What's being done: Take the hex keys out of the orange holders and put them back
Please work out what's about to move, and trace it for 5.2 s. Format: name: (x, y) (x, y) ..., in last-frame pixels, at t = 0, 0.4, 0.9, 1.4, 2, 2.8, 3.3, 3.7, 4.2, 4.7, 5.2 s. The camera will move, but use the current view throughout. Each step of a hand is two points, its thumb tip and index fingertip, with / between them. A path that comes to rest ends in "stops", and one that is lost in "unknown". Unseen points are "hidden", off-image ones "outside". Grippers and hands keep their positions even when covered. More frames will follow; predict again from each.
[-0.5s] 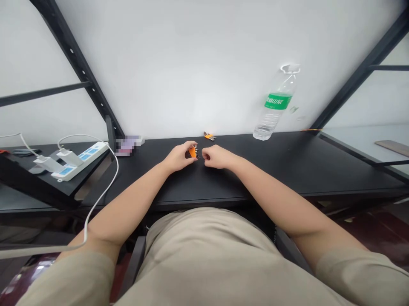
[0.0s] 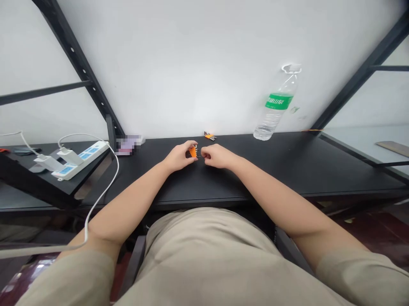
orange holder with hex keys: (193, 152) (193, 152) (193, 152) (193, 152) (193, 151) (192, 153) (192, 148) (177, 148) (174, 148) stops
orange hex key holder: (209, 136) (209, 136) (209, 136) (209, 136) (209, 136) (209, 136) (209, 136) (205, 134) (201, 163) (193, 168) (191, 159)
left hand: (197, 160)/(197, 145) (197, 160)/(197, 145) (197, 160)/(197, 146) (196, 161)/(198, 146) (195, 159)/(197, 146) (196, 161)/(197, 147) (196, 156)/(192, 141) (180, 155)/(181, 144) (189, 154)/(186, 153) (194, 166)/(188, 161) (197, 167)/(193, 161)
right hand: (209, 160)/(207, 160) (208, 160)/(207, 161) (208, 159)/(207, 160) (206, 160)/(205, 162) (208, 158)/(206, 160) (205, 155)/(202, 159) (198, 153)/(195, 154) (201, 144)/(202, 136) (198, 149)/(202, 148) (192, 160)/(196, 163) (192, 160)/(195, 160)

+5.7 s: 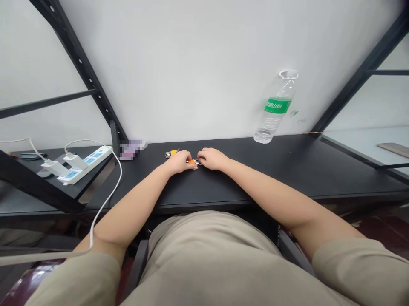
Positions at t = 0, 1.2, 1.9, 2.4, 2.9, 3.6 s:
right hand: (201, 159)/(200, 161) (207, 157)/(204, 156) (216, 163)/(215, 163) (216, 166)/(215, 165) (213, 158)/(211, 157) (208, 158)/(206, 156)

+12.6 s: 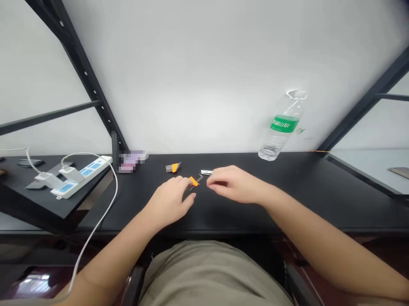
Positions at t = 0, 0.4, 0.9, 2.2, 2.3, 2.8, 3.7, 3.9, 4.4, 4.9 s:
silver hex key: (199, 179) (202, 181) (202, 187) (204, 174) (204, 176) (205, 178) (205, 177) hidden hidden hidden
left hand: (197, 194)/(195, 188) (197, 187)/(198, 182) (197, 191)/(199, 185) (195, 189)/(192, 184) (195, 188)/(193, 184) (195, 188)/(193, 182) (194, 187)/(192, 181) (193, 189)/(194, 181) (193, 187)/(198, 176) (196, 185)/(200, 177)
right hand: (211, 185)/(204, 182) (205, 181)/(203, 183) (210, 190)/(211, 191) (210, 176)/(210, 179) (210, 177)/(210, 181) (212, 176)/(211, 178) (210, 179)/(210, 175) (213, 177)/(210, 174) (200, 184)/(198, 185) (201, 184)/(201, 187)

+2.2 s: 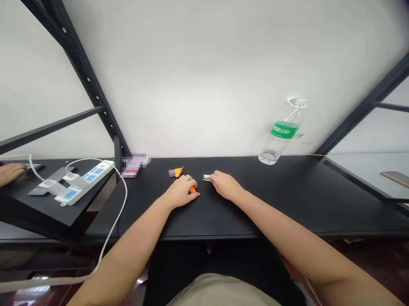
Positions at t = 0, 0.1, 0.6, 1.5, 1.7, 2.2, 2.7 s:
left hand: (199, 195)/(197, 189) (199, 194)/(197, 189) (199, 194)/(197, 188) (198, 193)/(196, 187) (197, 195)/(198, 187) (198, 193)/(202, 182) (200, 192)/(205, 184)
right hand: (213, 182)/(213, 184) (214, 183)/(214, 186) (215, 182)/(214, 183) (213, 184)/(213, 180) (216, 182)/(213, 178) (204, 190)/(202, 190) (205, 190)/(205, 193)

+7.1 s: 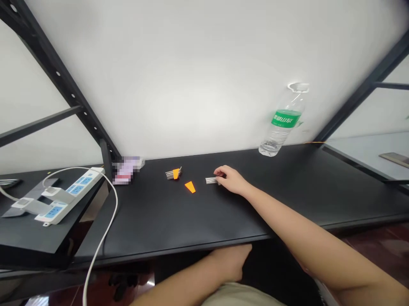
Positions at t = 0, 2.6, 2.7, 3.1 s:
right hand: (220, 179)/(216, 175) (223, 175)/(219, 174) (226, 174)/(222, 174) (226, 178)/(224, 178)

